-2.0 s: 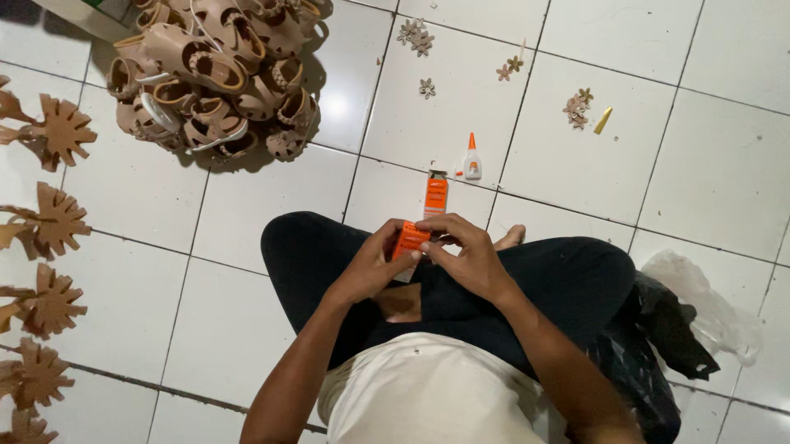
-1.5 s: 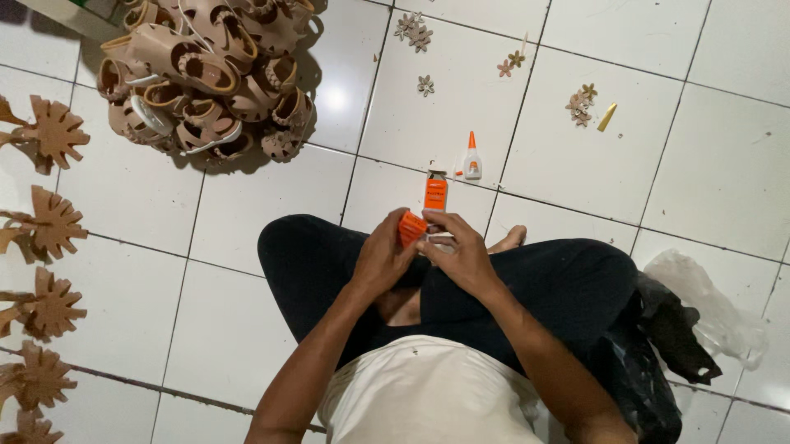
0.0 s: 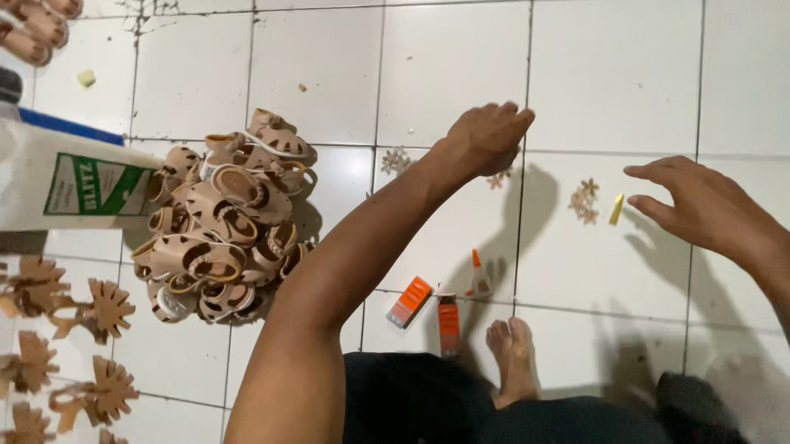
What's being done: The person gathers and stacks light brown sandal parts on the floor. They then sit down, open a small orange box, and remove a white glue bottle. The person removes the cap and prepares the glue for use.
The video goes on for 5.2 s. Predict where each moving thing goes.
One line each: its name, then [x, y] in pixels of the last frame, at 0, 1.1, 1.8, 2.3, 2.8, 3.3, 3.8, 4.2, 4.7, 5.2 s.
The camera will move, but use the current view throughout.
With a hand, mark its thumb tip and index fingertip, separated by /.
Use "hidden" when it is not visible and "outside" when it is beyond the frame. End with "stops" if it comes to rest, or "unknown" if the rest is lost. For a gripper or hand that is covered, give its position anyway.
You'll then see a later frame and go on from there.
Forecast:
left hand: [513, 142]/[521, 132] outside outside unknown
right hand: [631, 205]/[637, 177] outside unknown

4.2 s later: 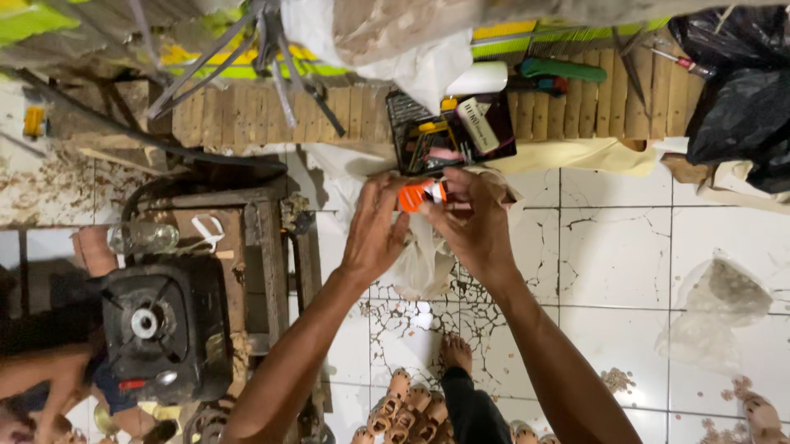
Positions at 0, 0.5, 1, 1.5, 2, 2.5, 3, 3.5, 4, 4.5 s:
small orange glue box: [420, 195] [373, 311] outside outside outside outside outside outside [385, 188] hidden
left hand: [403, 212]/[402, 175] [374, 310]/[361, 270] outside/[354, 428] outside outside outside outside outside outside/[315, 430] outside
right hand: [430, 209]/[451, 177] [408, 308]/[405, 282] [421, 439]/[395, 420] outside outside outside outside outside [401, 186]/[420, 175] outside

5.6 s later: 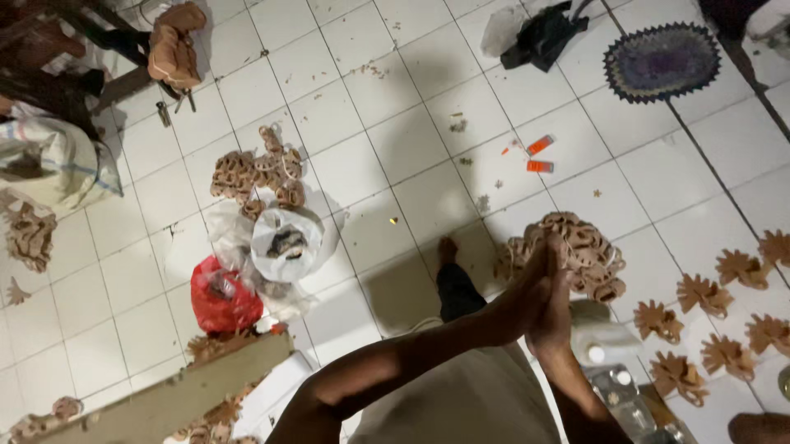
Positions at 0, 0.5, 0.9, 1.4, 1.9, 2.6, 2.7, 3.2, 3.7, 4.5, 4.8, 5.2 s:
small orange glue box: [539, 166] [539, 166] [539, 166] [539, 166] [539, 166] [539, 166] [539, 166] [525, 179] [524, 186] [539, 177] [529, 187] [533, 162]
small orange glue box: [539, 146] [539, 146] [539, 146] [539, 146] [539, 146] [539, 146] [539, 146] [535, 159] [516, 142] [555, 127] [550, 150] [565, 139]
left hand: [553, 289]/[545, 238] [539, 17]/[546, 20] outside/[587, 30] [660, 26]/[672, 37] [671, 88]/[665, 113] [564, 162]/[547, 186] [549, 168]/[531, 189] [530, 175]/[522, 187] [528, 184]/[518, 196] [539, 168]/[529, 183] [535, 182]/[526, 201] [532, 166]/[521, 177]
right hand: [563, 271]/[553, 236] [537, 45]/[543, 40] [597, 2]/[599, 28] [700, 17]/[702, 53] [578, 123]/[563, 143] [528, 145]/[514, 151] [519, 152]/[505, 156] [540, 168]/[524, 161] [514, 149]/[498, 146] [545, 147]/[523, 142] [538, 166]/[514, 161] [542, 162]/[521, 164]

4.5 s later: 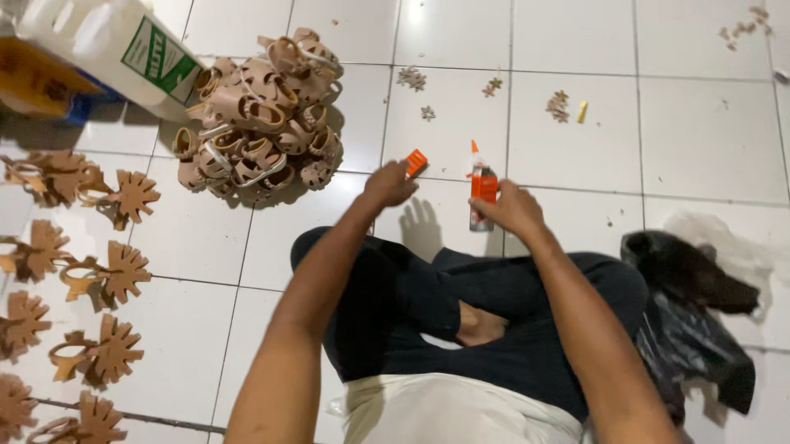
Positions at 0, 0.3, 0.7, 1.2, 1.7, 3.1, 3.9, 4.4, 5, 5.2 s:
small orange glue box: [412, 165] [410, 170] [440, 157] [505, 166] [501, 213] [489, 188] [506, 184] [479, 176] [481, 165] [478, 157]
small orange glue box: [483, 199] [444, 175] [443, 163] [443, 163] [462, 148] [420, 167] [396, 183] [396, 182] [384, 186] [385, 182]
left hand: [428, 184]/[414, 162] [413, 191]/[392, 161] [437, 175]/[429, 144] [430, 196]/[415, 183] [452, 201]/[444, 174] [439, 197]/[425, 187] [407, 196]/[401, 189] [399, 200]/[391, 188] [384, 203]/[371, 185] [385, 199]/[372, 179]
right hand: [457, 197]/[487, 185] [431, 179]/[464, 164] [431, 162]/[450, 141] [510, 157]/[523, 142] [512, 204]/[509, 196] [488, 177]/[483, 169] [506, 170]/[519, 161] [477, 178]/[491, 152] [485, 179]/[489, 153] [490, 163]/[502, 139]

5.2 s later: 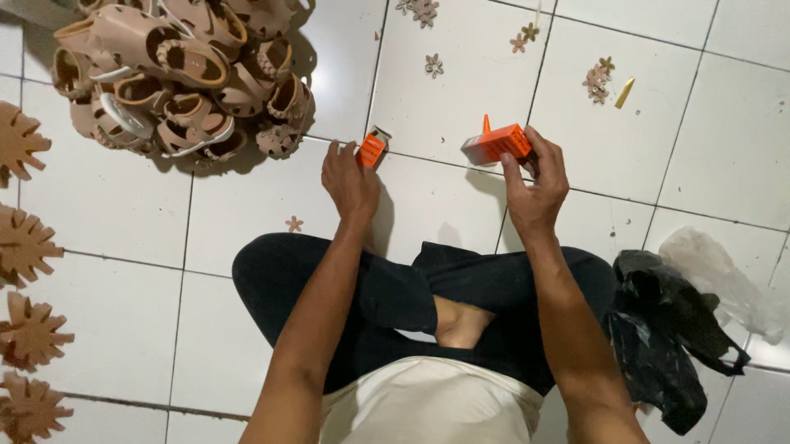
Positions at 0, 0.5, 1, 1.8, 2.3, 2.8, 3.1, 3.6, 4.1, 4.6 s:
small orange glue box: [496, 146] [505, 160] [492, 178] [466, 207] [452, 244] [411, 194] [413, 177] [416, 149] [436, 209] [395, 163]
white glue bottle: [488, 149] [488, 149] [488, 149] [488, 149] [488, 149] [488, 149] [488, 149] [488, 149] [488, 149] [510, 156]
pointed orange glue cap: [486, 122] [486, 122] [486, 122] [486, 122] [486, 122] [486, 122] [486, 122] [486, 122] [486, 122] [520, 136]
left hand: [367, 164]/[351, 137] [479, 179]/[478, 159] [464, 187]/[471, 165] [442, 206]/[446, 173] [451, 213]/[445, 232] [427, 183]/[410, 187] [410, 157]/[403, 161] [410, 139]/[394, 147] [437, 220]/[420, 206] [403, 166]/[384, 146]
right hand: [508, 151]/[530, 124] [528, 160]/[524, 144] [506, 191]/[524, 167] [496, 208]/[485, 212] [471, 233]/[462, 222] [434, 192]/[436, 162] [448, 175]/[451, 150] [452, 178]/[452, 163] [446, 184]/[439, 185] [493, 144]/[503, 143]

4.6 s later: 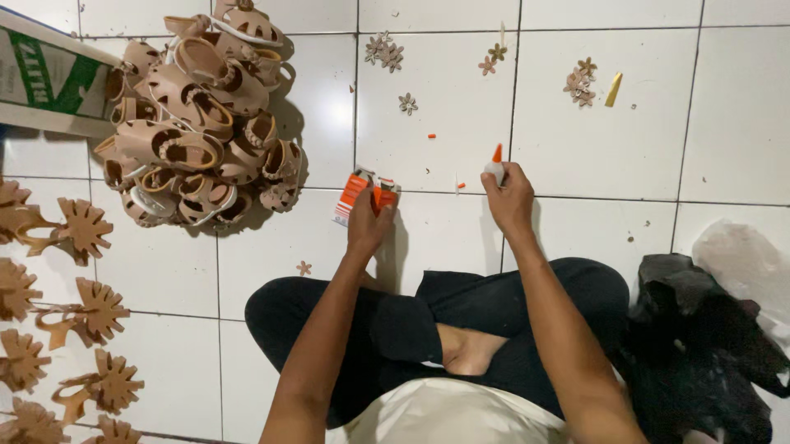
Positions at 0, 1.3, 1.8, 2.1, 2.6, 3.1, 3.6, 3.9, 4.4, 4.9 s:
small orange glue box: [384, 197] [367, 201] stops
white glue bottle: [495, 173] [485, 312] [480, 312] [481, 294] [473, 279] [477, 267] [424, 191] [411, 164] [423, 179] [444, 218]
pointed orange glue cap: [497, 153] [480, 324] [478, 331] [472, 318] [474, 285] [472, 271] [513, 191] [542, 205] [542, 205] hidden
thin applicator tip with orange end: [432, 136] [432, 136] [432, 136] [432, 136] [432, 136] [432, 136] [432, 136] [432, 136] [461, 171] [482, 209]
left hand: [394, 198]/[376, 182] [493, 327]/[488, 312] [492, 329]/[483, 311] [493, 308]/[477, 296] [484, 293]/[466, 284] [488, 275]/[473, 270] [435, 200]/[433, 176] [425, 174]/[422, 144] [436, 191]/[439, 165] [456, 234]/[459, 210]
right hand: [474, 164]/[486, 160] [497, 274]/[502, 301] [495, 277]/[495, 306] [492, 255]/[498, 289] [486, 256]/[489, 282] [489, 228]/[504, 261] [510, 180]/[534, 169] [424, 145]/[429, 114] [455, 168]/[459, 149] [496, 213]/[493, 194]

